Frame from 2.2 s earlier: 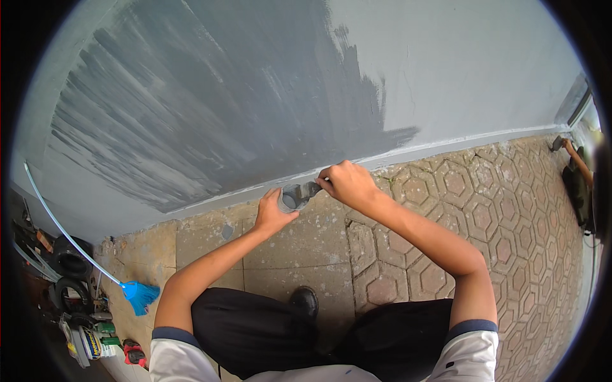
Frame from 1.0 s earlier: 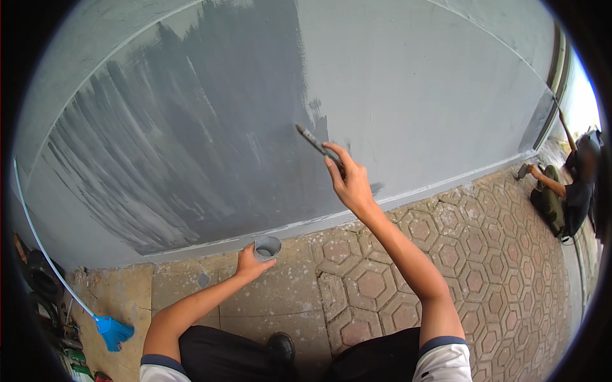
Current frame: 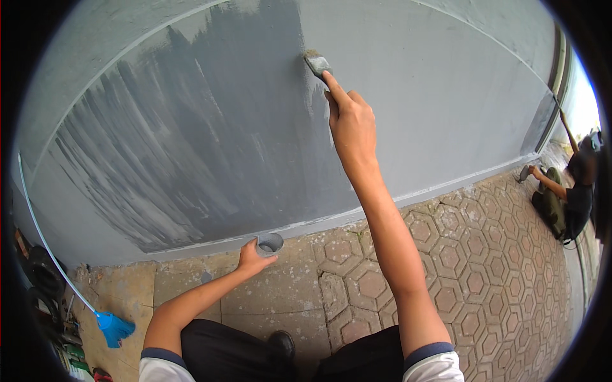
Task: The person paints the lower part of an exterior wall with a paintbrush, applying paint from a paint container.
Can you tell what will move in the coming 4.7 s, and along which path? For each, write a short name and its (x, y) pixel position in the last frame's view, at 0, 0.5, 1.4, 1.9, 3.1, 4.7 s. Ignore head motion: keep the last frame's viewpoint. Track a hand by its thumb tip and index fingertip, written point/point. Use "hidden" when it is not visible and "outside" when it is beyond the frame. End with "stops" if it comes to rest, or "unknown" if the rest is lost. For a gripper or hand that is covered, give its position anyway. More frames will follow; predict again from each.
paintbrush: (320, 69) (321, 163) (317, 86) (336, 182) (285, 241) (348, 113)
right hand: (338, 103)/(327, 81) (327, 173)/(320, 163) (342, 125)/(327, 99) (344, 193)/(335, 178) (298, 234)/(297, 236) (364, 133)/(359, 122)

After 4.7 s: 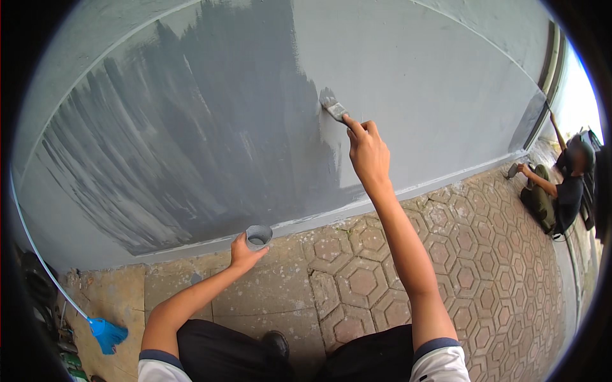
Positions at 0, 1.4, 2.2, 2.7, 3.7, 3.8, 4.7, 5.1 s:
paintbrush: (338, 112) (344, 155) (342, 175) (332, 176) (350, 103) (351, 169) (340, 82) (336, 127)
small gray paint cup: (257, 237) (253, 241) (252, 241) (251, 243) (343, 223) (355, 226) (302, 230) (301, 210)
left hand: (266, 248)/(253, 234) (261, 252)/(250, 238) (259, 253)/(247, 239) (259, 254)/(248, 240) (350, 235)/(336, 224) (360, 240)/(349, 229) (309, 242)/(296, 230) (310, 222)/(297, 208)
right hand: (354, 132)/(348, 120) (352, 158)/(349, 157) (350, 180)/(346, 177) (343, 195)/(336, 178) (359, 120)/(357, 107) (356, 173)/(352, 166) (349, 99)/(349, 84) (345, 128)/(349, 126)

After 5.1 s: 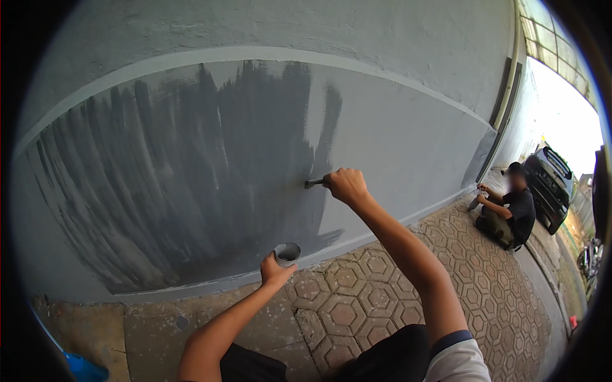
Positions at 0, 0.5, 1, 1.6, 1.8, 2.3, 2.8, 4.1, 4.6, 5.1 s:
paintbrush: (318, 182) (324, 92) (305, 149) (317, 150) (318, 188) (329, 65) (318, 176) (300, 260) (303, 257) (305, 262)
small gray paint cup: (286, 254) (301, 257) (305, 257) (304, 255) (305, 256) (308, 258) (307, 259) (291, 269) (298, 269) (301, 269)
left hand: (295, 264)/(281, 253) (310, 266)/(295, 256) (313, 266)/(298, 257) (314, 264)/(300, 256) (314, 265)/(301, 257) (316, 267)/(302, 259) (315, 270)/(302, 260) (292, 281)/(279, 263) (297, 281)/(286, 261) (299, 281)/(292, 261)
right hand: (326, 184)/(329, 181) (343, 119)/(329, 95) (320, 150)/(322, 150) (329, 170)/(323, 152) (326, 189)/(324, 184) (340, 75)/(344, 68) (329, 177)/(333, 175) (312, 256)/(312, 256) (313, 257)/(312, 255) (311, 263)/(312, 260)

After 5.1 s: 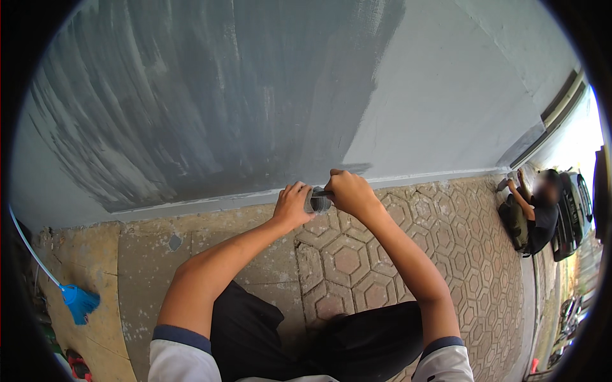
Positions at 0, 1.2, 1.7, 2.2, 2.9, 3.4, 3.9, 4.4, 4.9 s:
paintbrush: (324, 194) (324, 183) (324, 183) (324, 183) (326, 182) (373, 145) outside (376, 67) outside
small gray paint cup: (318, 201) (309, 183) (309, 183) (309, 183) (310, 182) (316, 182) stops
left hand: (312, 214)/(309, 189) (311, 195)/(299, 177) (311, 195)/(298, 176) (310, 196)/(299, 176) (311, 194)/(300, 175) (320, 194)/(306, 178) stops
right hand: (330, 196)/(332, 193) (339, 183)/(342, 182) (340, 184)/(342, 182) (339, 184)/(342, 182) (340, 183)/(340, 178) (386, 149)/(388, 144) outside (406, 73)/(391, 69) (439, 13)/outside

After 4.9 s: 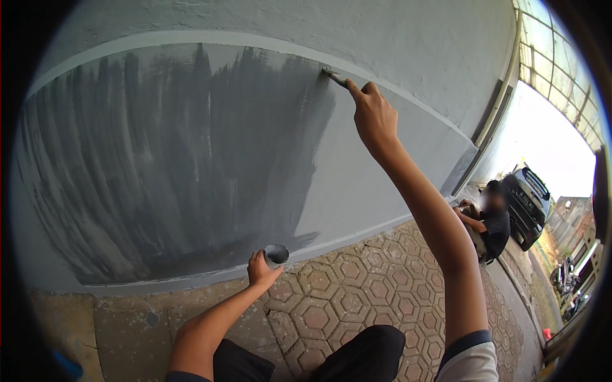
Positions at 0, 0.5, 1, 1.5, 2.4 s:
paintbrush: (338, 79) (335, 119) (323, 160) (345, 64) (361, 72)
right hand: (362, 101)/(351, 82) (361, 128)/(346, 118) (346, 167)/(332, 160) (368, 82)/(357, 69) (381, 95)/(369, 77)

